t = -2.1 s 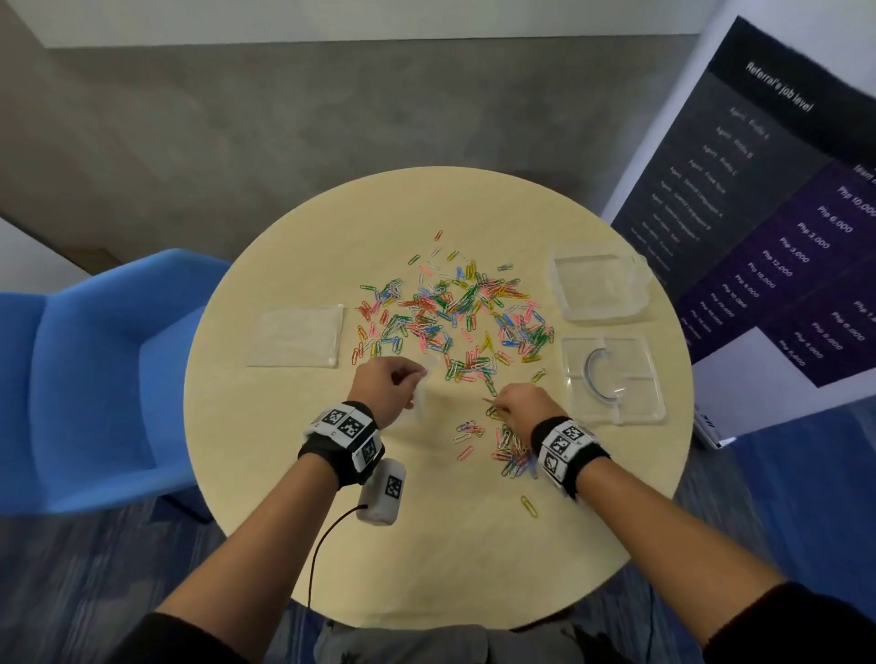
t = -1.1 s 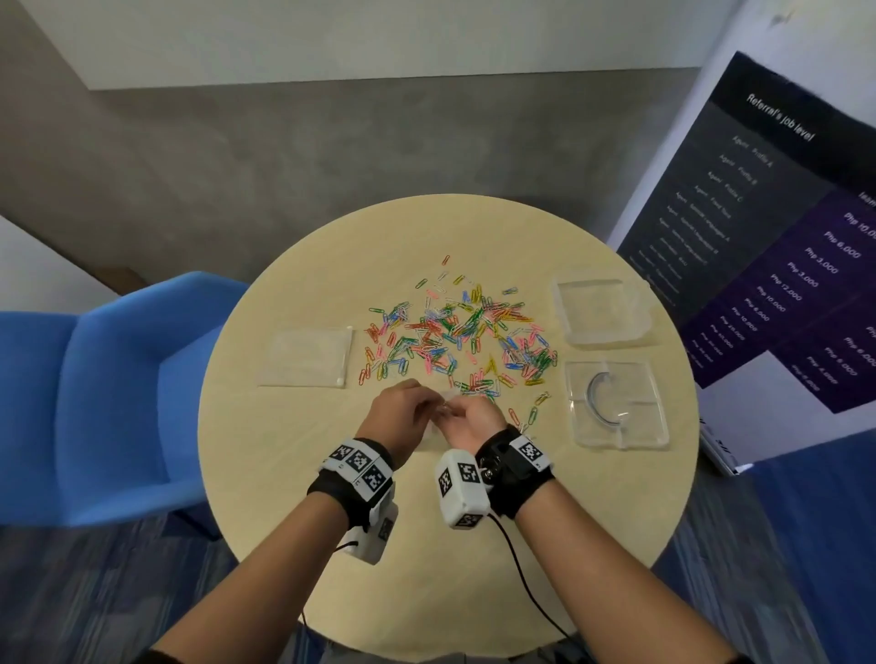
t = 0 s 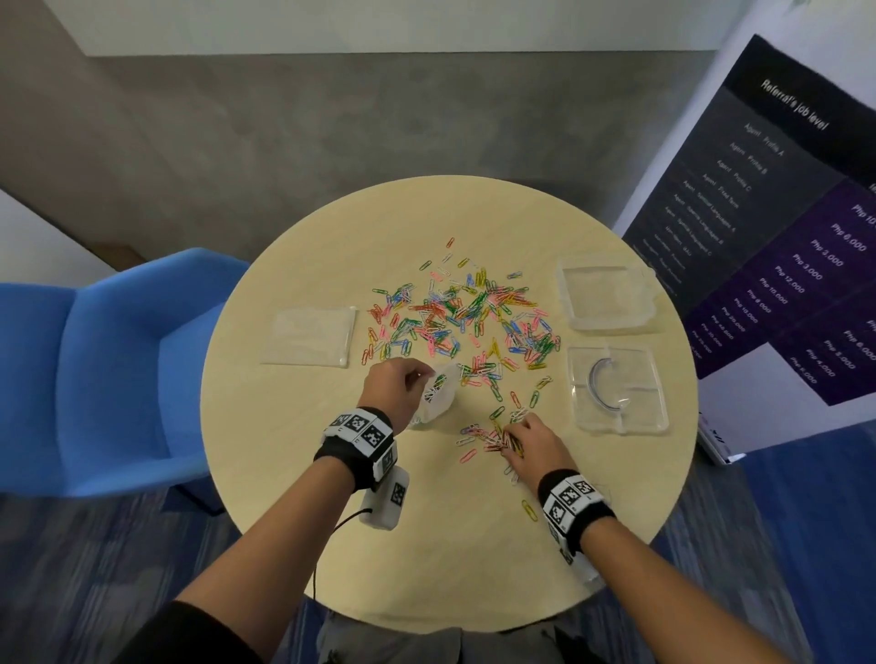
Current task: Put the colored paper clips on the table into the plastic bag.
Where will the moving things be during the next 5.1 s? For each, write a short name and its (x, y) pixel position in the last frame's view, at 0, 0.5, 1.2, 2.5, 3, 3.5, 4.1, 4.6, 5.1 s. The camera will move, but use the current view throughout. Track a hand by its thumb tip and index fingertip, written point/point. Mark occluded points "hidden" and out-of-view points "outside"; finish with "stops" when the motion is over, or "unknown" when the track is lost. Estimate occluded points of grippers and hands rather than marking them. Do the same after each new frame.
small clear plastic bag holding clips: (437, 394) (441, 401) (438, 427) (425, 401) (403, 396) (413, 399) (418, 412) (389, 393) (398, 391)
colored paper clips: (504, 438) (481, 388) (449, 392) (498, 437) (463, 432) (451, 373) (412, 379) (457, 322) (490, 415)
left hand: (424, 376)/(431, 375) (434, 380)/(440, 379) (440, 386)/(450, 383) (407, 372)/(410, 373) (384, 369)/(388, 368) (401, 369)/(405, 370) (403, 375)/(409, 374) (362, 366)/(369, 365) (378, 362)/(384, 361)
right hand: (501, 448)/(505, 427) (481, 392)/(479, 382) (452, 408)/(442, 398) (488, 459)/(514, 421) (466, 432)/(467, 427) (457, 375)/(450, 369) (416, 384)/(413, 374) (450, 464)/(429, 435) (513, 431)/(495, 413)

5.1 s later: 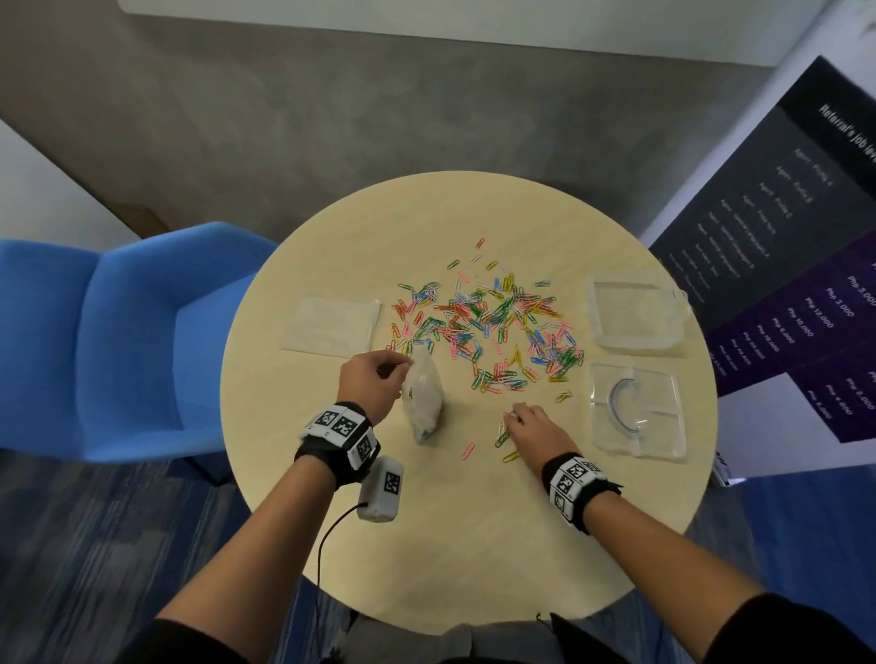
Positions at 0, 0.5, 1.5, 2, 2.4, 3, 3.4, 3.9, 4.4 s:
small clear plastic bag holding clips: (423, 396) (434, 401) (433, 403) (436, 405) (442, 419) (435, 416) (427, 396) (420, 392) (409, 390)
colored paper clips: (512, 427) (525, 421) (505, 429) (505, 424) (461, 395) (438, 394) (484, 329) (504, 382) (482, 384)
left hand: (406, 364)/(412, 363) (435, 370)/(438, 372) (426, 377)/(431, 377) (433, 379)/(436, 380) (453, 381)/(459, 381) (434, 389)/(441, 384) (410, 366)/(416, 365) (395, 366)/(402, 364) (382, 360)/(388, 359)
right hand: (530, 442)/(512, 422) (532, 404)/(531, 402) (488, 439)/(509, 408) (507, 411)/(511, 408) (460, 396)/(458, 391) (443, 396)/(436, 390) (501, 460)/(502, 460) (485, 406)/(512, 367) (474, 411)/(474, 383)

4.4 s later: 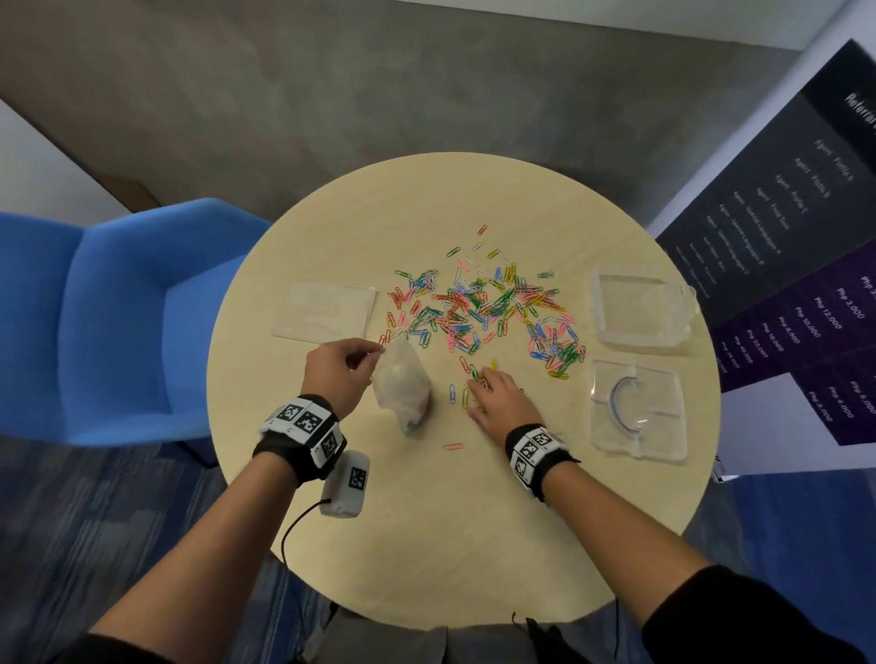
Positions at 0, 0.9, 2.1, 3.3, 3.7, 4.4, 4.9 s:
small clear plastic bag holding clips: (402, 385) (430, 403) (430, 384) (431, 406) (435, 400) (435, 380) (424, 384)
colored paper clips: (479, 381) (449, 370) (533, 324) (451, 371) (444, 374) (438, 363) (469, 307)
left hand: (375, 353)/(382, 351) (435, 355)/(440, 354) (415, 354)/(416, 349) (446, 362)/(454, 362) (437, 376)/(446, 378) (416, 342)/(427, 337) (410, 356)/(421, 350)
right hand: (470, 406)/(471, 377) (450, 358)/(441, 352) (524, 326)/(540, 305) (446, 383)/(433, 375) (444, 381)/(440, 382) (449, 374)/(451, 365) (522, 369)/(521, 340)

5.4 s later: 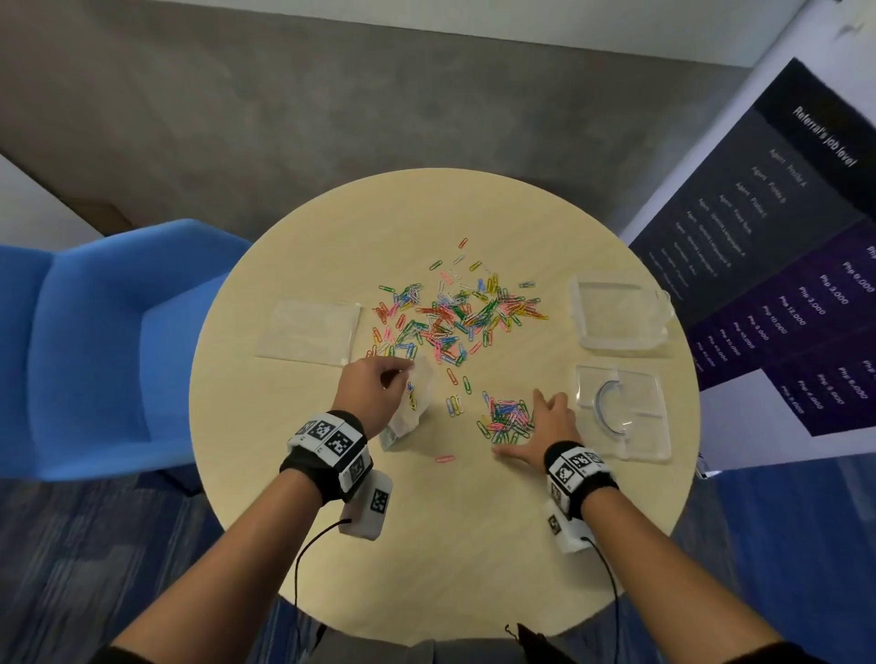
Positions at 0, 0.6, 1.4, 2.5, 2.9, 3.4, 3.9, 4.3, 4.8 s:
small clear plastic bag holding clips: (408, 407) (407, 405) (414, 425) (361, 395) (377, 398) (384, 404) (389, 406) (399, 412) (397, 421)
colored paper clips: (506, 420) (490, 407) (422, 391) (446, 322) (446, 322) (496, 433) (473, 437) (486, 419) (408, 396)
left hand: (401, 370)/(412, 364) (405, 374)/(411, 374) (417, 386)/(428, 382) (338, 365)/(353, 356) (361, 369)/(375, 360) (387, 376)/(386, 385) (392, 378)/(391, 385) (403, 381)/(402, 389) (402, 381)/(404, 387)
right hand: (493, 443)/(537, 386) (505, 402)/(497, 394) (424, 398)/(417, 386) (410, 483)/(391, 447) (449, 417)/(443, 384) (490, 437)/(526, 386) (464, 447)/(478, 417) (484, 415)/(486, 413) (405, 401)/(405, 396)

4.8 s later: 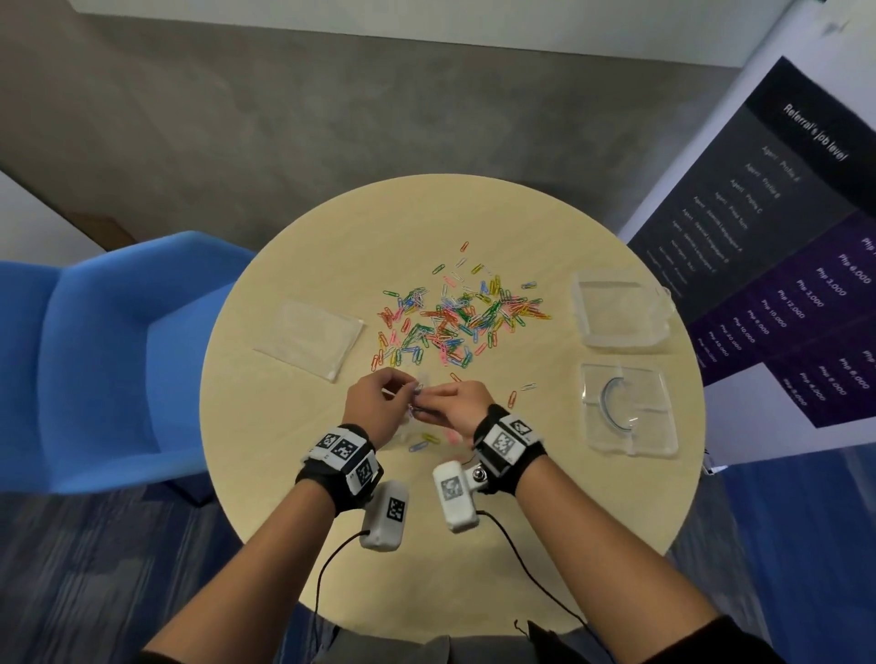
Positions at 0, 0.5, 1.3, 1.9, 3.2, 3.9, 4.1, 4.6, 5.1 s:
small clear plastic bag holding clips: (408, 423) (393, 405) (365, 411) (375, 411) (404, 410) (431, 408) (431, 412) (429, 393) (420, 397)
colored paper clips: (418, 398) (450, 325) (450, 325) (450, 325) (492, 388) (445, 383) (443, 379) (462, 315) (502, 302)
left hand: (412, 383)/(414, 389) (383, 376)/(387, 379) (336, 392)/(342, 391) (349, 394)/(355, 393) (400, 379)/(404, 383) (437, 371)/(446, 374) (436, 367)/(443, 367) (422, 362)/(430, 363) (414, 361)/(423, 361)
right hand: (415, 402)/(415, 398) (484, 378)/(477, 367) (443, 465)/(446, 432) (491, 476)/(520, 417) (486, 382)/(488, 378) (451, 382)/(442, 385) (450, 382)/(435, 389) (452, 359)/(445, 357) (506, 304)/(508, 291)

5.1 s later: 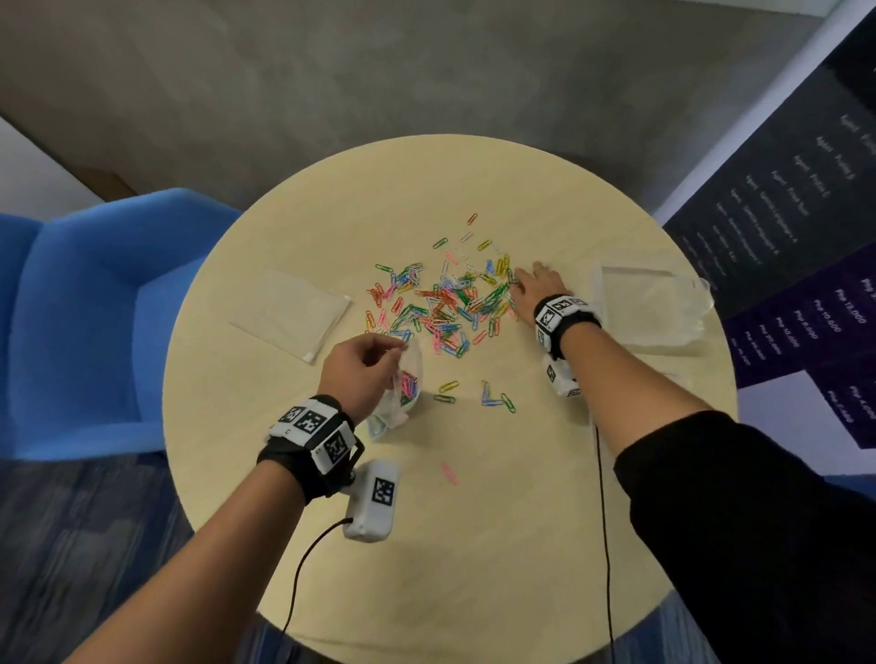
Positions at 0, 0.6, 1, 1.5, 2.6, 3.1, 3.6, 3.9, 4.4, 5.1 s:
small clear plastic bag holding clips: (398, 390) (399, 388) (412, 378) (400, 389) (386, 377) (392, 377) (391, 386) (392, 387) (393, 371) (399, 380)
colored paper clips: (509, 285) (514, 327) (472, 324) (413, 336) (441, 301) (458, 328) (406, 332) (402, 332) (441, 329) (453, 337)
left hand: (394, 348)/(405, 349) (394, 337)/(397, 341) (408, 334)/(409, 341) (401, 332)/(404, 333) (361, 333)/(367, 332) (378, 332)/(382, 333) (388, 332)/(395, 332) (385, 335)/(395, 333) (382, 332)/(393, 332) (388, 342)/(398, 341)
right hand: (513, 287)/(517, 273) (532, 328)/(526, 325) (476, 328)/(470, 319) (422, 346)/(404, 335) (426, 298)/(432, 264) (463, 323)/(466, 314) (405, 340)/(398, 338) (408, 349)/(396, 357) (455, 242)/(449, 226) (486, 336)/(473, 335)

